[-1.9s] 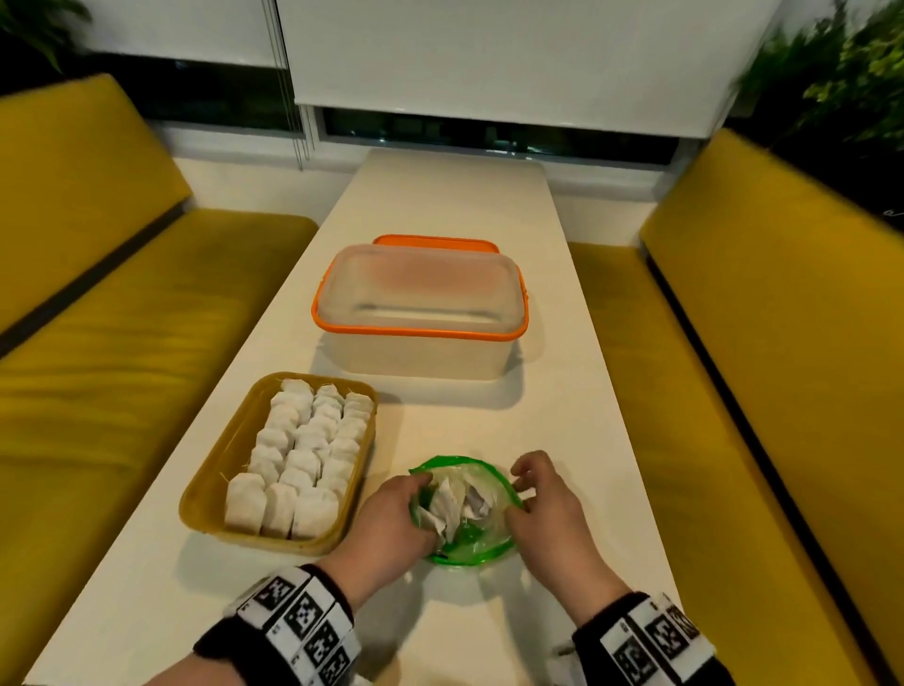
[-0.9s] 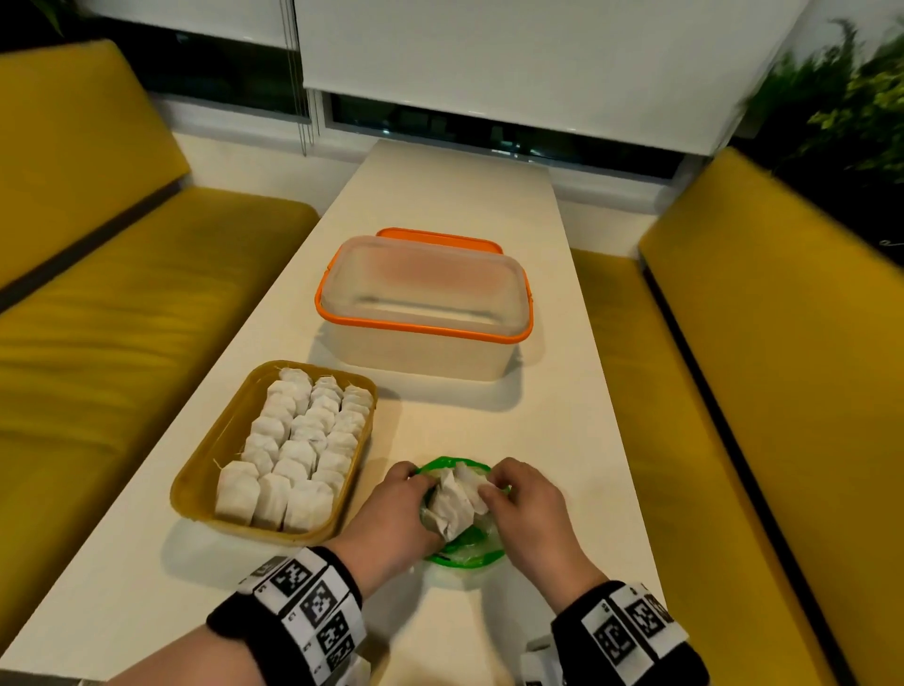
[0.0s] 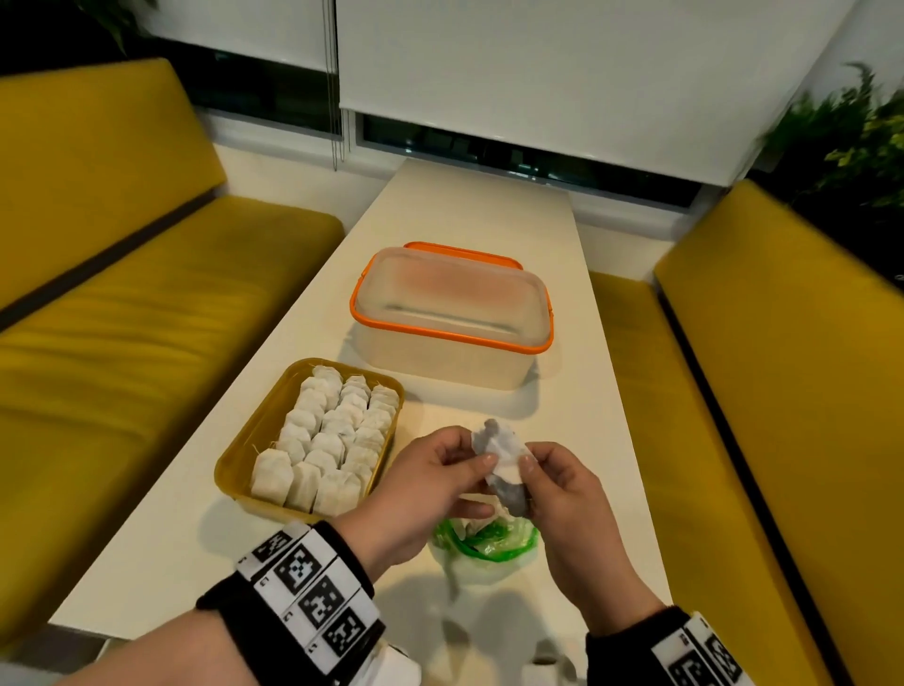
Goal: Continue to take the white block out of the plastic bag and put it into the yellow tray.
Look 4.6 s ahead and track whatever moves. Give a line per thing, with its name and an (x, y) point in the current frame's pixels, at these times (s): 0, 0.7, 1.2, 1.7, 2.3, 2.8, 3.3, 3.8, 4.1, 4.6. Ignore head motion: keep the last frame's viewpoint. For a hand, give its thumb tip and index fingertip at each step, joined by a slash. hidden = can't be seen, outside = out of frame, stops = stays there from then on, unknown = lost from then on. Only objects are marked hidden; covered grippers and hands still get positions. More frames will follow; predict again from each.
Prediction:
clear plastic bag with green rim: (487, 543) (487, 543) (487, 543) (487, 543) (487, 543) (487, 543) (487, 543) (487, 543) (487, 543) (482, 514)
white tea-bag block: (506, 460) (476, 438) (430, 438) (329, 481) (332, 491) (332, 491) hidden hidden hidden hidden
white tea-bag block: (490, 474) (442, 482) (324, 452) (244, 454) (288, 441) (305, 455) (324, 488) (337, 492) stops
left hand: (494, 457)/(498, 454) (466, 455)/(466, 443) (328, 438)/(343, 416) (246, 453)/(259, 418) (320, 447)/(297, 369) (291, 448)/(275, 392) (273, 452)/(264, 423) (299, 440)/(294, 412) (428, 450)/(439, 436) (457, 530)/(467, 475)
right hand: (521, 459)/(507, 461) (486, 464)/(482, 463) (461, 428)/(448, 426) (345, 453)/(320, 455) (298, 441)/(302, 439) (315, 435)/(302, 438) (348, 468)/(349, 475) (350, 435)/(368, 430) (509, 475)/(525, 474) (524, 529)/(531, 521)

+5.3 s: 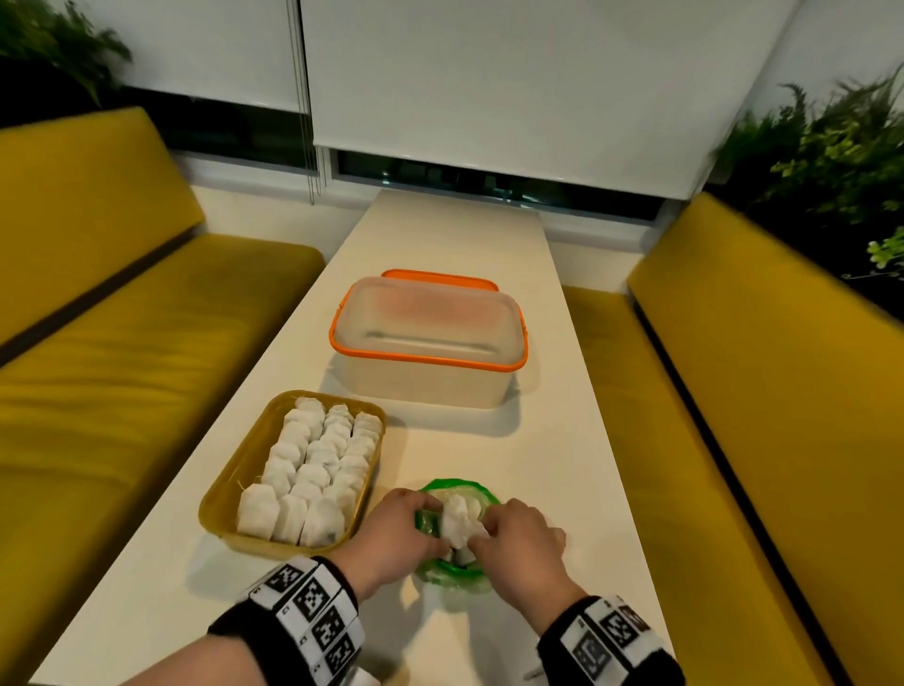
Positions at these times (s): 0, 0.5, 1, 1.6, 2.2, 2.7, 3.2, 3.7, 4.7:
white tea-bag block: (460, 521) (474, 507) (523, 512) (474, 499) (277, 489) (269, 515) (255, 515) hidden hidden
white tea-bag block: hidden hidden (491, 510) (452, 504) (182, 442) (192, 459) (227, 459) (255, 503) (264, 508)
left hand: (449, 544)/(441, 499) (448, 544)/(442, 501) (505, 516)/(508, 502) (474, 504)/(452, 497) (191, 432)/(195, 429) (194, 451)/(199, 446) (231, 473)/(217, 455) (185, 470)/(180, 462) (459, 530)/(475, 494)
right hand: (473, 535)/(484, 544) (479, 508)/(485, 517) (507, 512)/(521, 518) (472, 495)/(465, 497) (299, 479)/(281, 479) (294, 510)/(292, 479) (238, 439)/(236, 440) (253, 508)/(258, 469) (472, 525)/(474, 523)

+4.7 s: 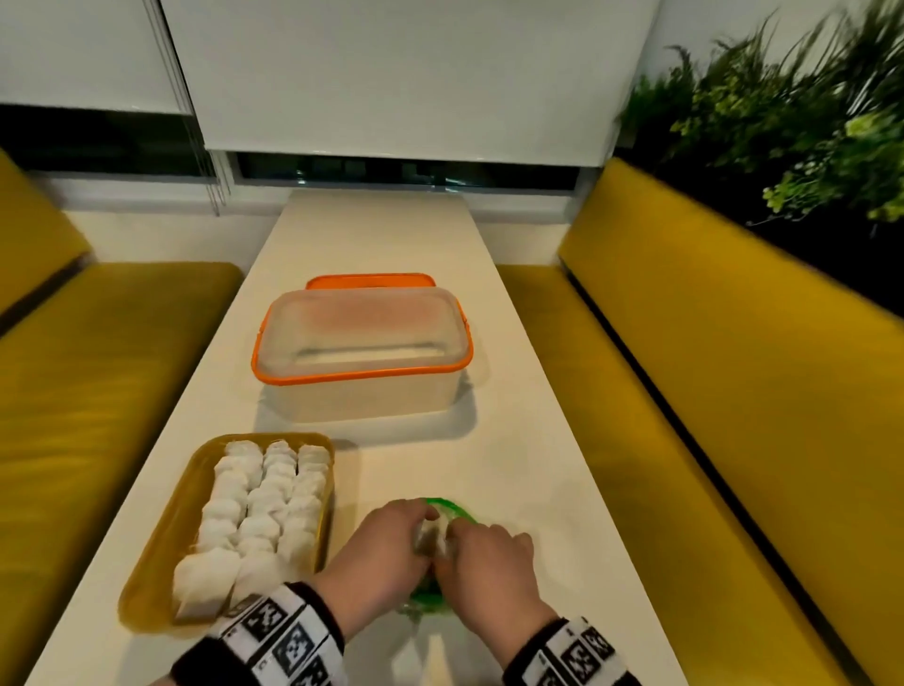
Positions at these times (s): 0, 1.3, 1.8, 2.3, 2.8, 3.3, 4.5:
clear plastic bag with green rim: (435, 559) (419, 550) (397, 537) stops
white tea-bag block: (436, 535) (448, 528) (386, 518) (267, 558) (270, 578) (274, 588) hidden
white tea-bag block: hidden hidden (378, 489) (205, 492) (198, 509) (222, 506) (260, 576)
left hand: (430, 552)/(442, 508) (430, 554)/(438, 544) (383, 485)/(381, 485) (200, 485)/(210, 476) (197, 502)/(201, 494) (220, 507)/(226, 501) (207, 518)/(204, 507)
right hand: (443, 544)/(446, 539) (461, 508)/(444, 500) (394, 498)/(379, 476) (263, 535)/(261, 527) (303, 554)/(284, 565) (276, 534)/(275, 512) (260, 560)/(259, 541)

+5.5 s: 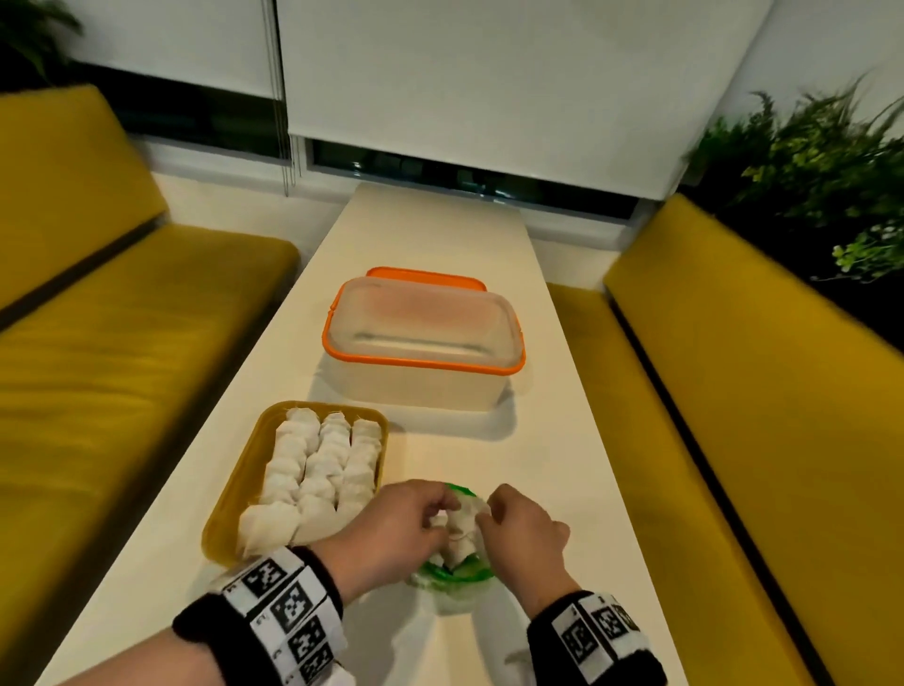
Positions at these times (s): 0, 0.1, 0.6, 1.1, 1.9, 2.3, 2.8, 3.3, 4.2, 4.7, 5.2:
clear plastic bag with green rim: (456, 554) (462, 552) (458, 534) (438, 553) (438, 553) (438, 553) (438, 553) (438, 553) (438, 553) (438, 553) (447, 531)
white tea-bag block: hidden hidden (473, 514) (445, 469) (426, 468) (423, 479) (159, 523) (181, 506) (277, 511) (258, 519) (258, 519)
white tea-bag block: hidden hidden hidden hidden hidden (412, 505) (223, 521) (223, 532) hidden hidden hidden
left hand: (446, 523)/(460, 500) (462, 536)/(471, 499) (473, 536)/(475, 487) (449, 475)/(435, 477) (426, 479)/(425, 475) (416, 495)/(437, 478) (148, 531)/(167, 509) (170, 509)/(184, 496) (194, 495)/(188, 478) (369, 492)/(371, 475) (442, 536)/(452, 493)
right hand: (487, 512)/(491, 515) (488, 511)/(492, 511) (487, 519)/(490, 519) (438, 523)/(449, 511) (458, 503)/(467, 523) (443, 511)/(435, 507) (260, 499)/(259, 485) (244, 484)/(233, 447) (262, 526)/(297, 433) (440, 523)/(443, 516) (461, 518)/(468, 522)

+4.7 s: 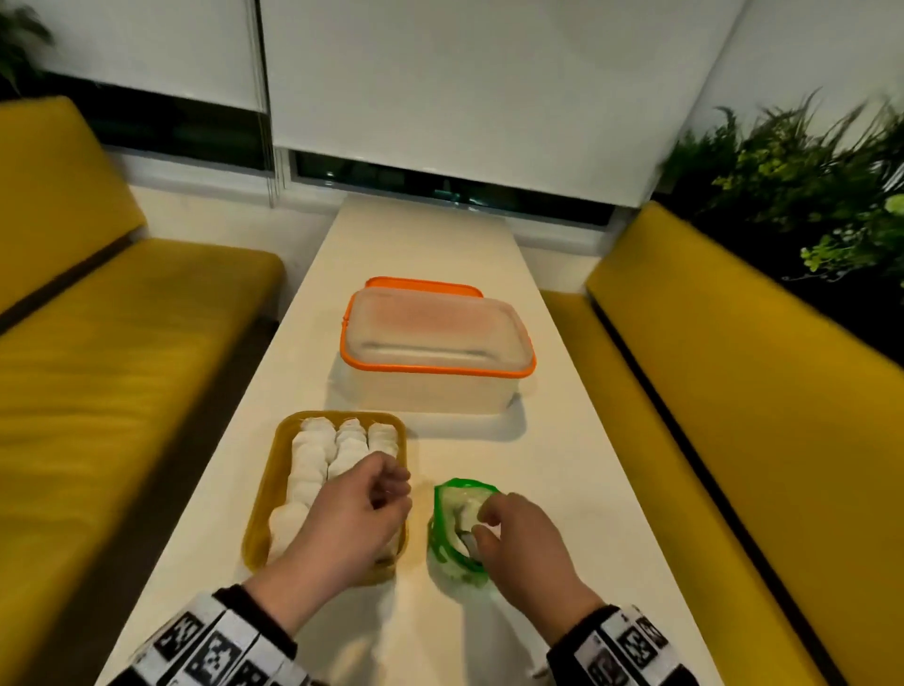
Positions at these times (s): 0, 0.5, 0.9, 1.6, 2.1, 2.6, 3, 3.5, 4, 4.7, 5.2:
clear plastic bag with green rim: (463, 529) (481, 530) (495, 527) (497, 521) (507, 527) (511, 524) (484, 530) stops
white tea-bag block: hidden (477, 516) (486, 512) (470, 485) (465, 492) (473, 492) (479, 494) (484, 490) (302, 451) (301, 492) (343, 527)
white tea-bag block: hidden hidden hidden hidden (504, 503) (505, 526) (506, 503) (507, 508) (400, 485) (382, 521) (382, 521)
left hand: (406, 498)/(409, 481) (472, 538)/(476, 495) (488, 523)/(486, 478) (478, 484)/(471, 494) (465, 504)/(478, 482) (466, 504)/(487, 484) (479, 495)/(494, 485) (509, 513)/(499, 490) (312, 456)/(317, 440) (311, 491)/(316, 475) (320, 505)/(307, 487)
right hand: (472, 524)/(473, 518) (487, 519)/(494, 522) (500, 522)/(514, 516) (499, 527)/(480, 510) (525, 511)/(525, 516) (537, 551)/(530, 546) (532, 520)/(517, 512) (507, 506)/(502, 494) (401, 469)/(402, 465) (339, 487)/(339, 443) (335, 506)/(328, 510)

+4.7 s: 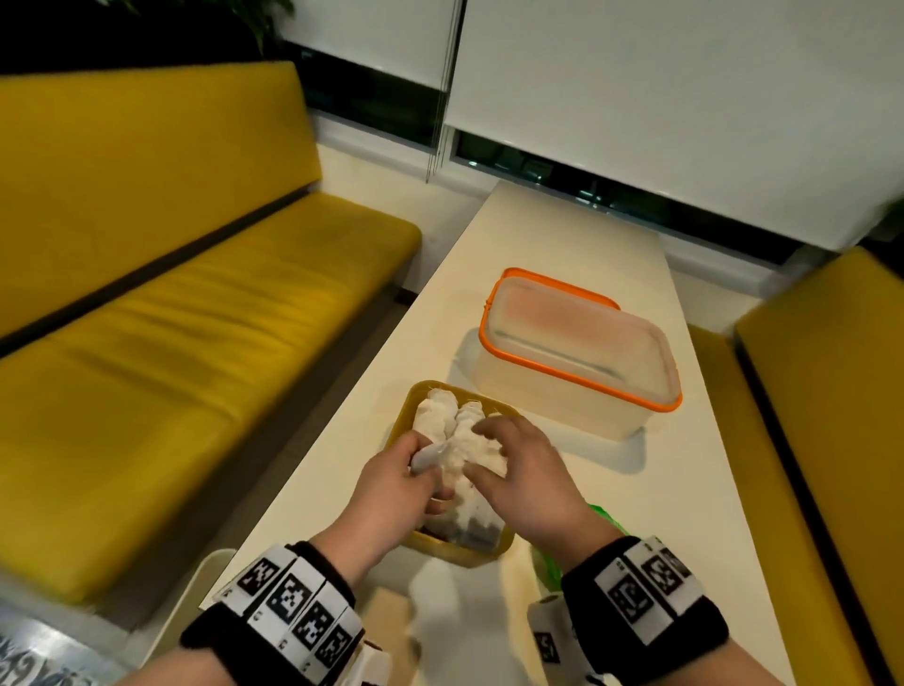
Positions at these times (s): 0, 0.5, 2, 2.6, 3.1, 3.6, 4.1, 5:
clear plastic bag with green rim: (572, 549) (572, 549) (603, 565) (586, 585) (586, 593) (585, 590) (587, 608) (587, 608)
white tea-bag block: (428, 455) (455, 502) (449, 508) stops
white tea-bag block: hidden hidden (604, 574) (604, 574) (604, 574) (594, 579) (602, 566) (629, 561)
left hand: (439, 459)/(446, 445) (442, 474)/(435, 454) (592, 580)/(595, 522) (572, 612)/(561, 532) (599, 622)/(574, 551) (594, 635)/(587, 558) (615, 559)/(614, 566) (588, 553)/(628, 538)
right hand: (463, 463)/(470, 421) (453, 480)/(448, 481) (636, 596)/(638, 591) (630, 618)/(633, 570) (629, 634)/(603, 621) (576, 592)/(596, 605) (590, 595)/(604, 586) (616, 571)/(635, 567)

